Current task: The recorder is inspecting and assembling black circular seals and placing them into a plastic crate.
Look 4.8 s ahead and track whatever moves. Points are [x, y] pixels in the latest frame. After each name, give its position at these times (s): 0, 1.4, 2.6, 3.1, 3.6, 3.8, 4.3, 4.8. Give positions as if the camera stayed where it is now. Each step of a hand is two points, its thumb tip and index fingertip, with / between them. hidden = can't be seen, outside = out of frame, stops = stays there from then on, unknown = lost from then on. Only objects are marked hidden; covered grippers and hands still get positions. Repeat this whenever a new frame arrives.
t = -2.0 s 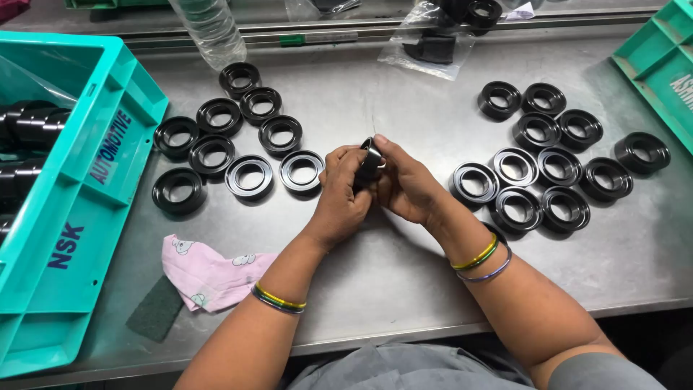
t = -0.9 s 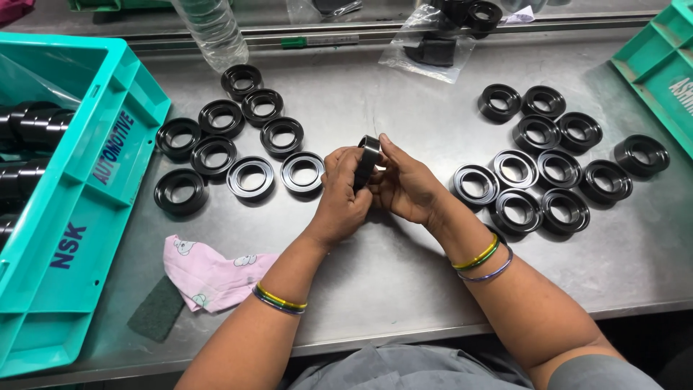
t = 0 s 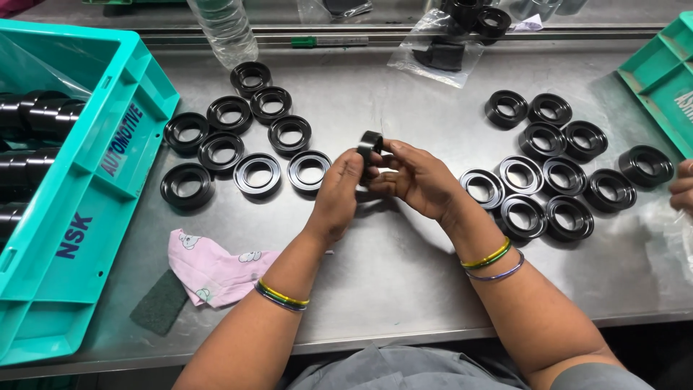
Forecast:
black circular seal: [369, 149] [340, 126] stops
black circular seal: [506, 108] [498, 108] [376, 173] [372, 174] [368, 169] [372, 171] [365, 177] [362, 175]
left hand: [356, 154]/[378, 163] [375, 157]/[366, 143] [369, 204]/[378, 183] [370, 200]/[380, 164] [369, 195]/[373, 159] [370, 199]/[378, 164] [365, 198]/[379, 175] [341, 160]/[363, 172]
right hand: [395, 143]/[370, 144] [485, 127]/[490, 118] [358, 185]/[364, 148] [388, 155]/[369, 151] [377, 163]/[364, 153] [387, 155]/[370, 157] [375, 168]/[366, 146] [385, 159]/[373, 175]

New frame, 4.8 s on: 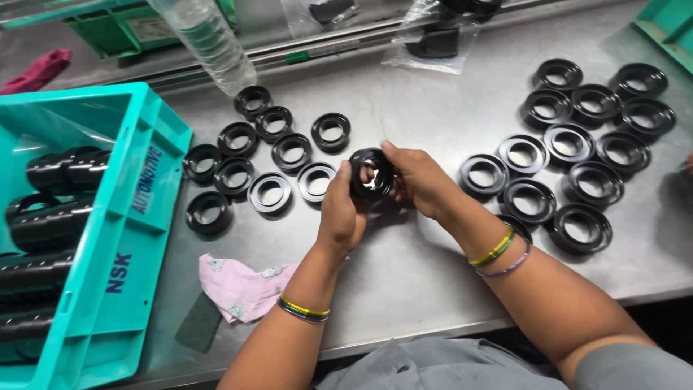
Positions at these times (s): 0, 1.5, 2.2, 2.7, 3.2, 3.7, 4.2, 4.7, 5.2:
black circular seal: [370, 173] [330, 134] stops
black circular seal: [483, 175] [483, 161] [390, 163] [378, 183] [375, 174] [374, 171] [377, 180] [361, 170] [351, 173]
left hand: [341, 164]/[365, 173] [361, 153]/[339, 128] [393, 189]/[394, 167] [380, 203]/[389, 176] [377, 201]/[380, 172] [375, 200]/[379, 165] [376, 200]/[381, 172] [324, 164]/[352, 175] [320, 165]/[340, 172]
right hand: [388, 156]/[379, 173] [473, 170]/[483, 143] [385, 164]/[384, 130] [383, 153]/[369, 150] [390, 144]/[364, 142] [358, 188]/[361, 143] [389, 149]/[364, 151] [389, 164]/[377, 172] [372, 190]/[360, 164]

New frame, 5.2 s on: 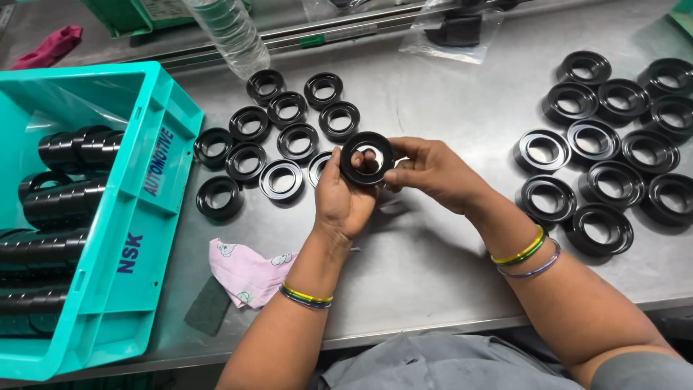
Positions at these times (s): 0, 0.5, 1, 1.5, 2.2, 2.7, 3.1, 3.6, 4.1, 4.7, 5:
black circular seal: [367, 158] [363, 170] [392, 151] [374, 139] stops
black circular seal: [542, 151] [542, 151] [542, 151] [517, 143] [400, 160] [401, 161] [400, 159] [400, 156] [386, 159] [356, 166] [362, 168]
left hand: [333, 149]/[354, 157] [331, 143]/[375, 144] [311, 141]/[325, 123] [339, 137]/[345, 127] [399, 184]/[403, 150] [398, 191]/[408, 160] [396, 188]/[402, 156] [397, 188]/[401, 148] [371, 158]/[380, 158] [325, 149]/[360, 141] [318, 140]/[377, 131]
right hand: [387, 178]/[376, 149] [367, 204]/[349, 175] [399, 171]/[400, 169] [504, 140]/[510, 118] [393, 173]/[401, 123] [404, 146]/[389, 126] [412, 145]/[393, 146] [400, 154]/[386, 129] [414, 150]/[395, 158] [389, 183]/[371, 157] [370, 202]/[353, 178]

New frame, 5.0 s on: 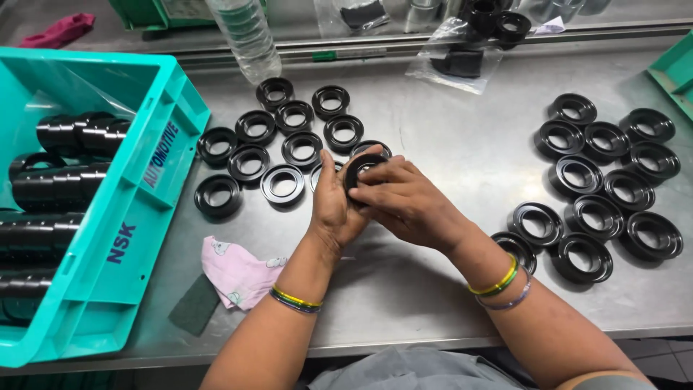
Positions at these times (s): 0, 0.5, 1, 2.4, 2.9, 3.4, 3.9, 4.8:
black circular seal: [365, 177] [422, 130] [378, 99] stops
black circular seal: [572, 110] [572, 110] [584, 95] [401, 171] [396, 169] [394, 170] [380, 172] [364, 169]
black circular seal: [604, 141] [604, 141] [608, 129] [521, 142] stops
left hand: [322, 149]/[379, 146] [389, 173]/[375, 147] [399, 179]/[388, 160] [388, 202]/[402, 170] [390, 199]/[398, 167] [389, 198]/[394, 167] [368, 175]/[375, 169] [327, 147]/[376, 143]
right hand: [369, 210]/[356, 185] [414, 154]/[419, 143] [522, 92]/[575, 75] [408, 148]/[387, 168] [394, 165]/[385, 143] [379, 184]/[382, 145] [402, 168]/[390, 177] [368, 201]/[351, 180]

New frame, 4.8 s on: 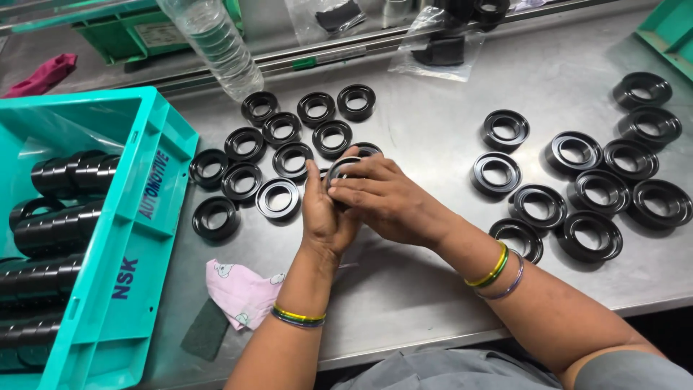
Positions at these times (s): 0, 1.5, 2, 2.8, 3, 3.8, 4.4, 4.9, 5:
black circular seal: [365, 155] [365, 155] [365, 155] [365, 155] [365, 155] [365, 155] [365, 155] [365, 155] [354, 173]
black circular seal: [346, 179] [375, 130] [375, 130] [375, 130] [375, 130] [375, 130] [375, 130] [378, 145] [355, 165]
black circular seal: [505, 130] [505, 130] [440, 144] [375, 177] [376, 182] [370, 177] [353, 179] [379, 140] [356, 160]
black circular seal: [322, 192] [322, 192] [322, 192] [322, 192] [322, 192] [322, 192] [323, 184] [324, 178] [317, 178]
left hand: [307, 160]/[357, 149] [350, 164]/[354, 145] [388, 185]/[370, 160] [372, 204]/[380, 170] [376, 204]/[376, 166] [374, 202]/[376, 172] [315, 164]/[347, 182] [346, 194]/[333, 186] [340, 193]/[330, 175]
right hand: [353, 212]/[331, 193] [422, 131]/[413, 118] [452, 115]/[442, 119] [389, 147]/[364, 171] [390, 147]/[360, 154] [362, 175]/[363, 151] [372, 177]/[372, 156] [383, 157]/[381, 133] [370, 179]/[361, 157]

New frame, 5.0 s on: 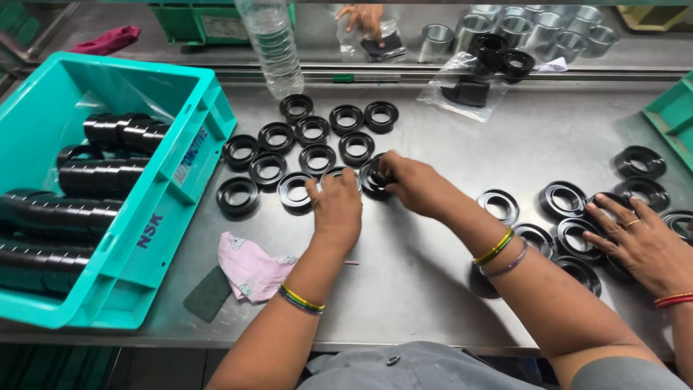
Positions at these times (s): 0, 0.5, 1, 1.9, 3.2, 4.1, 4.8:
black circular seal: [356, 147] [356, 147] [355, 160] [370, 169] [369, 166] [387, 140] [179, 96]
black circular seal: [376, 180] [364, 152] [351, 153] [362, 165] [361, 162] [370, 136] hidden
black circular seal: [378, 173] [366, 147] [349, 144] [360, 158] [358, 154] [364, 127] hidden
black circular seal: [381, 167] [369, 141] [350, 138] [364, 152] [361, 146] [363, 118] hidden
black circular seal: [339, 180] [283, 181] [281, 190] [7, 119] hidden hidden hidden
black circular seal: [297, 191] [295, 191] [299, 194] [49, 137] hidden hidden hidden
left hand: [357, 197]/[351, 179] [307, 204]/[302, 185] [300, 209]/[309, 191] [43, 127]/outside [57, 142]/[45, 128] [162, 126]/[157, 132] [178, 119]/[181, 124]
right hand: [388, 189]/[384, 167] [364, 166]/[359, 136] [344, 180]/[324, 138] [357, 189]/[340, 147] [359, 183]/[342, 144] [362, 128]/[356, 104] [160, 108]/[110, 91]

